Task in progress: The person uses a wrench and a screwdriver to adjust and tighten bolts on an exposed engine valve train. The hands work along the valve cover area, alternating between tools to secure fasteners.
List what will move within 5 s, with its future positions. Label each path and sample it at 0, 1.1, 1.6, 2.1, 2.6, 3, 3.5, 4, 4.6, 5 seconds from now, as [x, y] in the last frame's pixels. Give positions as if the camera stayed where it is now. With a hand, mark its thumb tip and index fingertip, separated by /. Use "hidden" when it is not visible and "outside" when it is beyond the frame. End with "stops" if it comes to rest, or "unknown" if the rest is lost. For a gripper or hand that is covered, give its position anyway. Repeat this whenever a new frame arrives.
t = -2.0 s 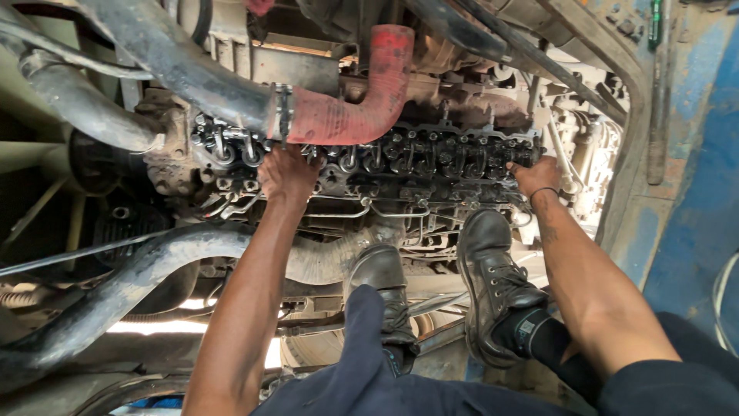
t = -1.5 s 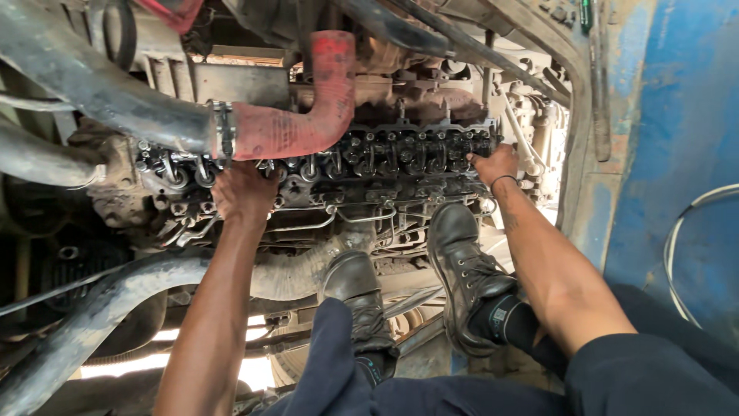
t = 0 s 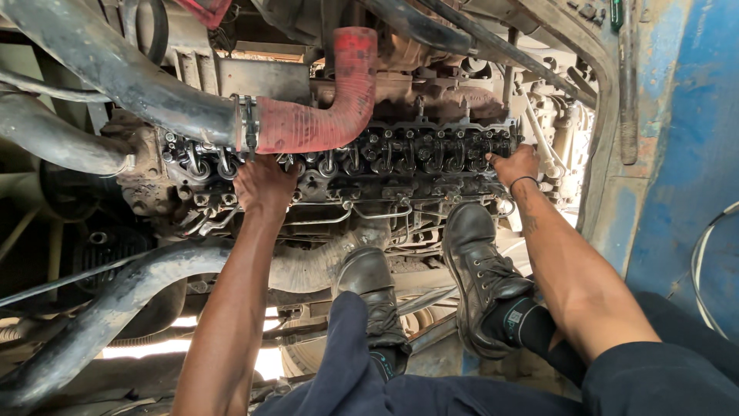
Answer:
left hand: [301, 164]/[263, 163] [300, 164]/[262, 158] [306, 168]/[275, 168] [308, 168]/[280, 165] [308, 168]/[278, 163] [310, 167]/[279, 161] [304, 166]/[267, 165] [303, 167]/[268, 166] [304, 165]/[266, 162] [305, 166]/[270, 168]

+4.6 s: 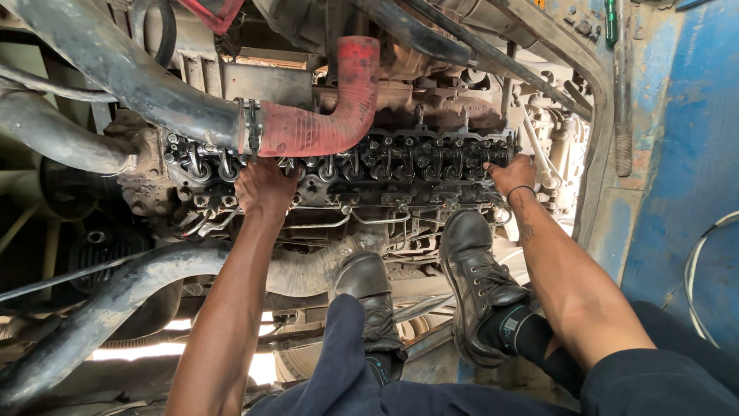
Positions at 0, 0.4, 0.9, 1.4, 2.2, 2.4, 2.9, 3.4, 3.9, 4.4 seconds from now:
left hand: [302, 167]/[264, 163] [303, 168]/[268, 169] [302, 168]/[267, 167] [304, 168]/[269, 165] [306, 168]/[265, 159] [304, 169]/[264, 161] [301, 168]/[266, 167] [301, 171]/[267, 167] [301, 169]/[275, 177] [302, 170]/[271, 173]
right hand: [485, 166]/[510, 168] [485, 166]/[513, 166] [485, 165]/[514, 166] [487, 166]/[514, 168] [486, 167]/[509, 171] [485, 166]/[510, 171] [485, 165]/[508, 171] [484, 164]/[512, 164] [485, 164]/[513, 164] [427, 135]/[437, 127]

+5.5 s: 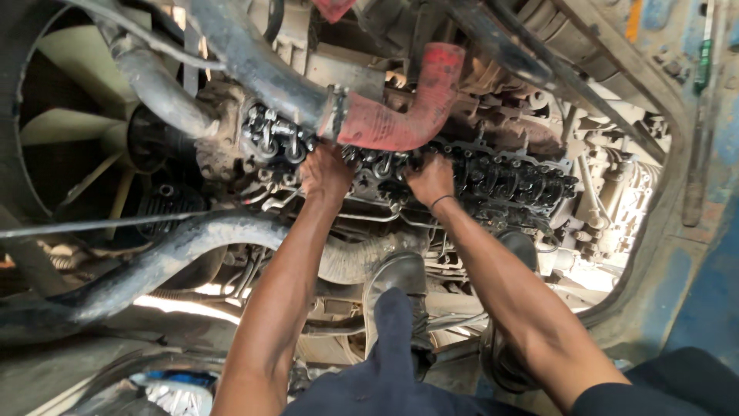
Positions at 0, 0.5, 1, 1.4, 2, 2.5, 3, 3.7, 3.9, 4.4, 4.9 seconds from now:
steel ring wrench: hidden [302, 169] [260, 216] [262, 213] stops
left hand: [358, 161]/[334, 151] [316, 186]/[288, 186] [278, 224]/[243, 222] [274, 221]/[249, 219] stops
right hand: [406, 166]/[418, 164] [410, 162]/[419, 157] [403, 165]/[418, 161] [377, 160]/[390, 143] [390, 169]/[396, 165] [423, 187]/[429, 190] [418, 183]/[429, 174] [422, 187]/[436, 180] [421, 186]/[439, 172] [424, 193]/[446, 168] [428, 191]/[448, 162]

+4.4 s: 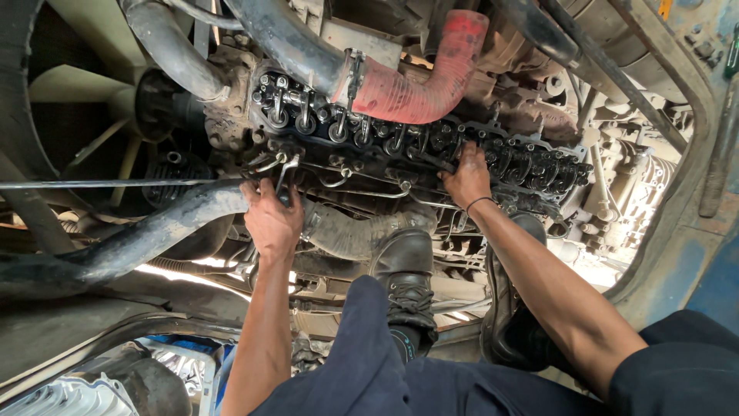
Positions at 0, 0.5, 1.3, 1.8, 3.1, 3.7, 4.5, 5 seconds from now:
steel ring wrench: [282, 179] [281, 177] [279, 177] [279, 176] [277, 175] [277, 174] [290, 179] [368, 135]
metal feeler gauge: [435, 162] [431, 159] [430, 159] [429, 160] [430, 161] [427, 164] [426, 164] [468, 167]
left hand: [293, 186]/[269, 186] [295, 186]/[272, 184] [294, 188]/[269, 185] [294, 187]/[271, 186] [292, 185]/[267, 186] [292, 184]/[268, 184] [295, 186]/[286, 181] [270, 150]/[268, 143]
right hand: [440, 172]/[464, 147] [445, 170]/[467, 141] [442, 170]/[446, 159] [445, 174]/[441, 161] [435, 171]/[448, 163] [437, 176]/[447, 167] [434, 175]/[445, 170] [689, 54]/[694, 52]

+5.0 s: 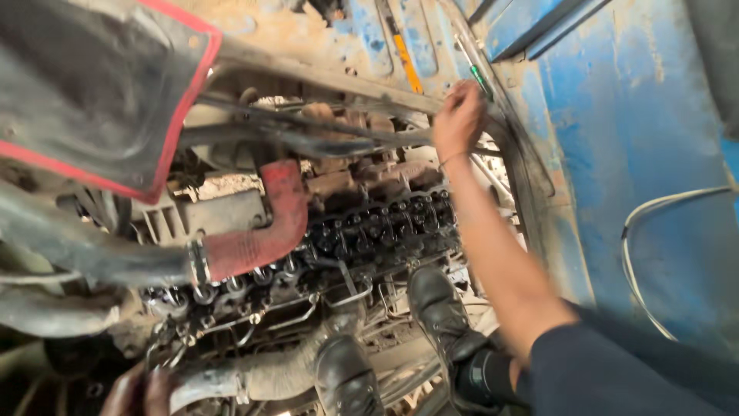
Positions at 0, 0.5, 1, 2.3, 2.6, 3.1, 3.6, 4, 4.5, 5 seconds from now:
steel ring wrench: [224, 319] [268, 235] [365, 209] [342, 245] [354, 244] [359, 243] [374, 239] [377, 234] [374, 226] hidden
left hand: [159, 367]/[156, 359] [273, 247]/[290, 263] [368, 219]/[367, 196] [308, 258]/[292, 243] [308, 257]/[292, 243] [309, 254]/[294, 244] [366, 257]/[361, 227] [378, 248]/[368, 231] [382, 238]/[368, 221] [358, 197]/[353, 196]
right hand: [453, 100]/[456, 96] [347, 186]/[333, 194] [387, 247]/[387, 230] [364, 240]/[369, 246] [373, 250]/[385, 241] [401, 240]/[380, 220] [400, 241]/[382, 226] [398, 236]/[394, 227] [392, 225]/[387, 222] [369, 190]/[369, 183]

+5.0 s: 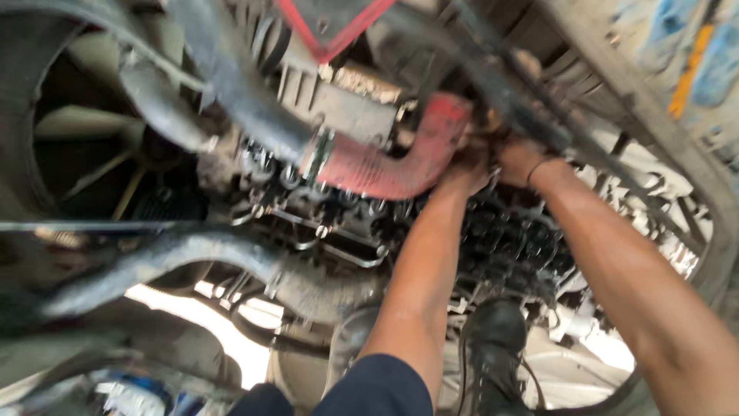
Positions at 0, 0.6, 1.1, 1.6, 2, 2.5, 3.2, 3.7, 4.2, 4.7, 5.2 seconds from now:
steel ring wrench: hidden hidden [479, 207] [455, 209] [437, 218] [437, 214] [436, 210] [436, 208] [434, 199] [433, 189] hidden
green-handled screwdriver: hidden hidden [734, 128] [619, 127] [431, 185] [431, 182] [433, 181] [424, 183] [419, 179] [430, 174] [428, 186]
left hand: [483, 170]/[478, 165] [499, 204]/[505, 194] [493, 219]/[493, 212] [491, 228]/[499, 222] [476, 235]/[479, 230] [474, 232]/[475, 233] [475, 228]/[476, 227] [476, 224]/[478, 224] [480, 213]/[485, 200] [479, 204]/[478, 191] [470, 183]/[472, 182]
right hand: [497, 170]/[501, 162] [519, 211]/[517, 199] [723, 152]/outside [624, 145]/[637, 137] [423, 191]/[426, 176] [433, 189]/[433, 175] [435, 188]/[430, 174] [431, 192]/[423, 178] [424, 190]/[419, 170] [436, 184]/[437, 167] [446, 191]/[433, 172]

